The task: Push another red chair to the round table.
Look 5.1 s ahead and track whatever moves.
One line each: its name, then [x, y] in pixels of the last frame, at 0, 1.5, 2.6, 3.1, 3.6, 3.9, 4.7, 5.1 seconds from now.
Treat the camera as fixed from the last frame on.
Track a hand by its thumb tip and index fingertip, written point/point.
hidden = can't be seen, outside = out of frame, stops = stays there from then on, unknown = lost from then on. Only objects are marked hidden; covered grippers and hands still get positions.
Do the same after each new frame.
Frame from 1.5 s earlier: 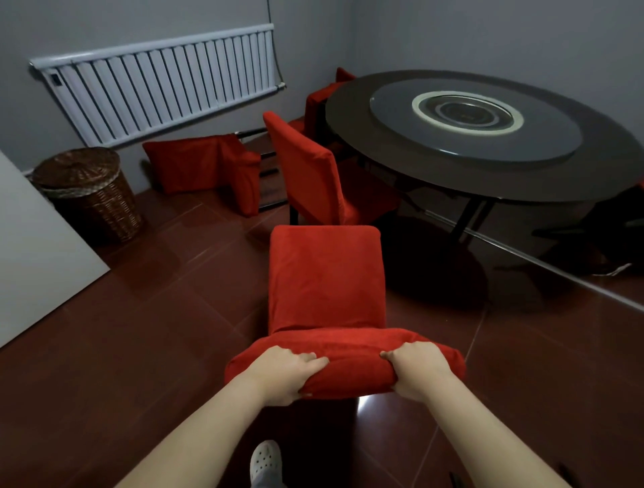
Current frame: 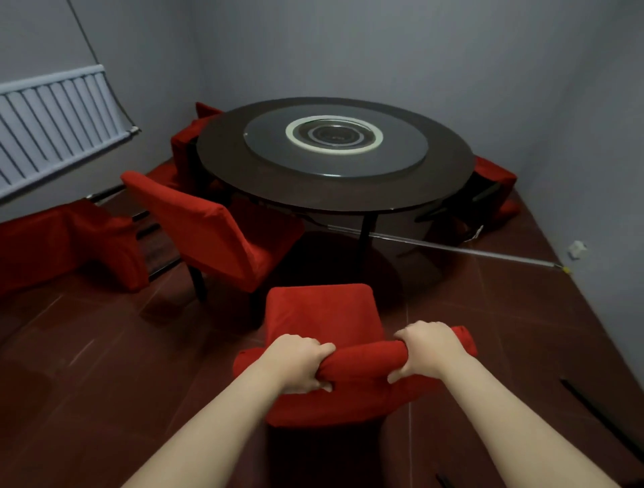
red fabric-covered chair: [342, 384] [321, 209] [322, 169] [324, 166] [322, 174] [326, 174] [334, 174] [331, 172]
left hand: [331, 384]/[326, 350] [307, 180]/[291, 160] [311, 131]/[298, 134] [314, 126]/[300, 129] [315, 129]/[301, 135] [320, 128]/[307, 133] [327, 136]/[309, 139] [324, 133]/[310, 137]
right hand: [385, 380]/[394, 346] [334, 173]/[351, 169] [337, 138]/[354, 139] [336, 132]/[351, 136] [335, 138]/[351, 142] [339, 135]/[354, 139] [346, 142]/[364, 145] [344, 139]/[362, 142]

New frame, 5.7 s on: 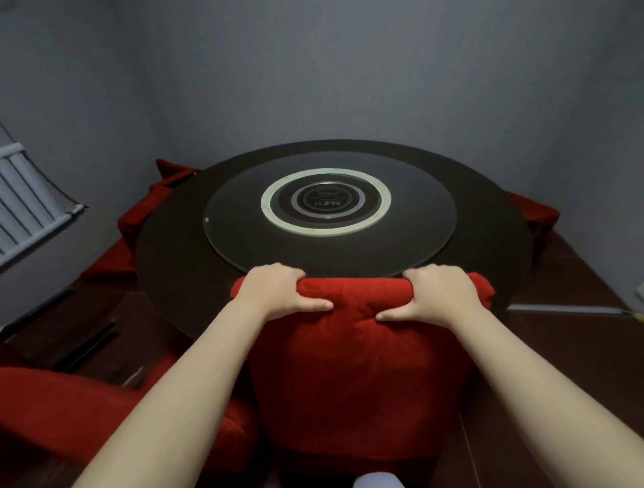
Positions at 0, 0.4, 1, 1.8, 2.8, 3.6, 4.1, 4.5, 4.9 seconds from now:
red fabric-covered chair: [357, 377] [350, 392] [344, 399] [347, 413] outside [327, 487] [309, 450] [318, 453] [327, 453]
left hand: [332, 307]/[298, 293] [323, 330]/[295, 314] [302, 336]/[272, 316] [308, 350]/[270, 330] outside/[240, 468] outside/[244, 460] [251, 448]/[237, 402] [257, 445]/[243, 395] [240, 419]/[247, 384]
right hand: [377, 318]/[407, 292] [369, 340]/[406, 314] [347, 351]/[387, 322] [355, 361]/[403, 345] outside [401, 485]/[383, 433] [372, 450]/[355, 404] [373, 442]/[354, 405] [303, 442]/[324, 378]

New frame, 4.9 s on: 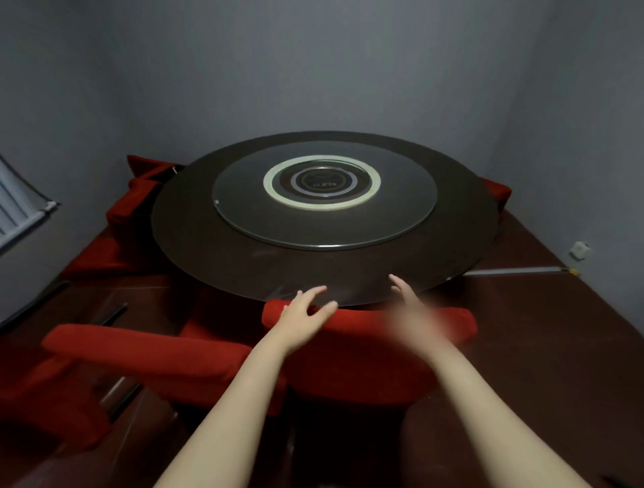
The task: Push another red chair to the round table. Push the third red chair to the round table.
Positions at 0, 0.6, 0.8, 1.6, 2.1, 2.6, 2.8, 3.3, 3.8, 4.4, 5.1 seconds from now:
left hand: [336, 303]/[330, 287] [335, 262]/[370, 229] [480, 250]/[496, 219] outside outside outside outside outside outside outside outside
right hand: [381, 314]/[388, 274] [525, 283]/[483, 237] outside/[616, 240] outside outside outside outside outside outside outside outside

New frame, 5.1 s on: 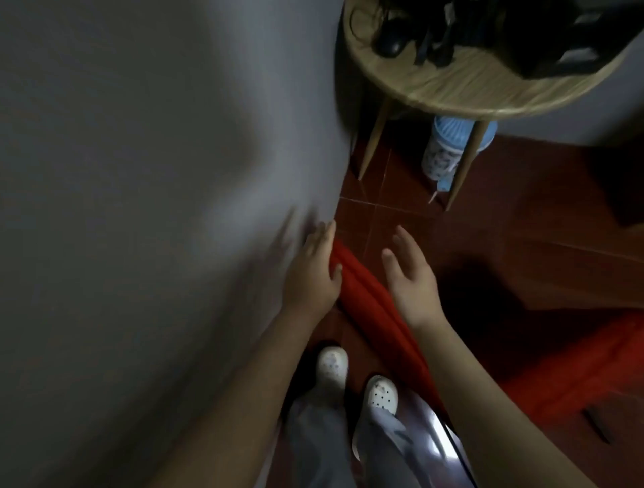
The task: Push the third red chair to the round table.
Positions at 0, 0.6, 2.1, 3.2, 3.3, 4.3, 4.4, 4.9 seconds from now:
red fabric-covered chair: [428, 372] [428, 362] [520, 483] outside outside outside outside outside
left hand: [338, 262]/[329, 219] [326, 248]/[339, 230] [387, 338]/[408, 317] outside outside outside outside outside
right hand: [383, 250]/[397, 224] [342, 277]/[366, 252] [396, 363]/[431, 350] outside outside unknown

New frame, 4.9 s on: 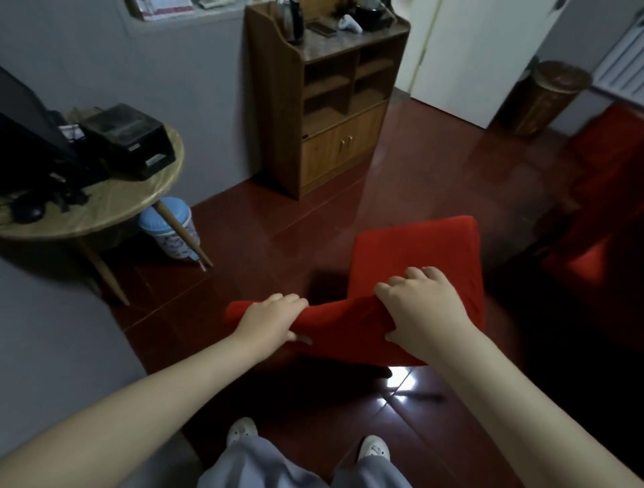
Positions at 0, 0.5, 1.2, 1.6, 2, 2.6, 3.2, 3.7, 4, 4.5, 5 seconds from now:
red fabric-covered chair: [372, 327] [388, 325] [525, 334] [596, 348] outside outside outside [637, 422] [613, 436] [566, 458] [541, 464]
left hand: [311, 338]/[305, 310] [348, 345]/[345, 303] [461, 351]/[450, 308] [568, 369]/[548, 332] [618, 383]/[609, 346] [619, 381]/[607, 344] [615, 414]/[606, 376] [581, 462]/[588, 414] [549, 455]/[563, 413] [493, 448]/[520, 417] [469, 425]/[499, 398]
right hand: [379, 327]/[373, 288] [420, 367]/[420, 321] [588, 370]/[570, 313] outside outside outside outside outside outside outside outside

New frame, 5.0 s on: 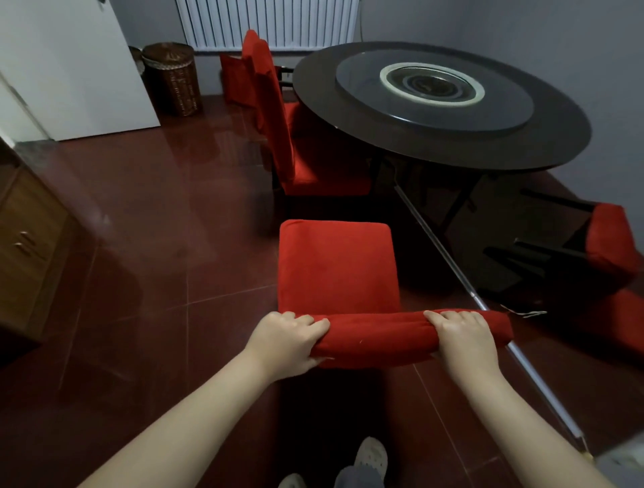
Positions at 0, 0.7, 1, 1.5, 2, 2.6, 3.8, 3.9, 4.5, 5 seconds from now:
red fabric-covered chair: [364, 332] [358, 299] [352, 287] [358, 268] [367, 183] [361, 127] [404, 109] [411, 109] [434, 111] [443, 101]
left hand: [321, 365]/[317, 329] [315, 304]/[309, 276] [319, 285]/[309, 261] [329, 255]/[321, 232] [341, 142]/[330, 124] [342, 87]/[328, 80] [398, 65]/[378, 62] [406, 64]/[386, 62] [430, 63]/[411, 60] [437, 60]/[417, 58]
right hand: [432, 352]/[428, 313] [400, 302]/[413, 278] [399, 285]/[410, 262] [406, 267]/[419, 249] [405, 155]/[417, 136] [392, 93]/[418, 93] [440, 71]/[458, 82] [447, 71]/[466, 83] [469, 73]/[490, 84] [476, 68]/[492, 81]

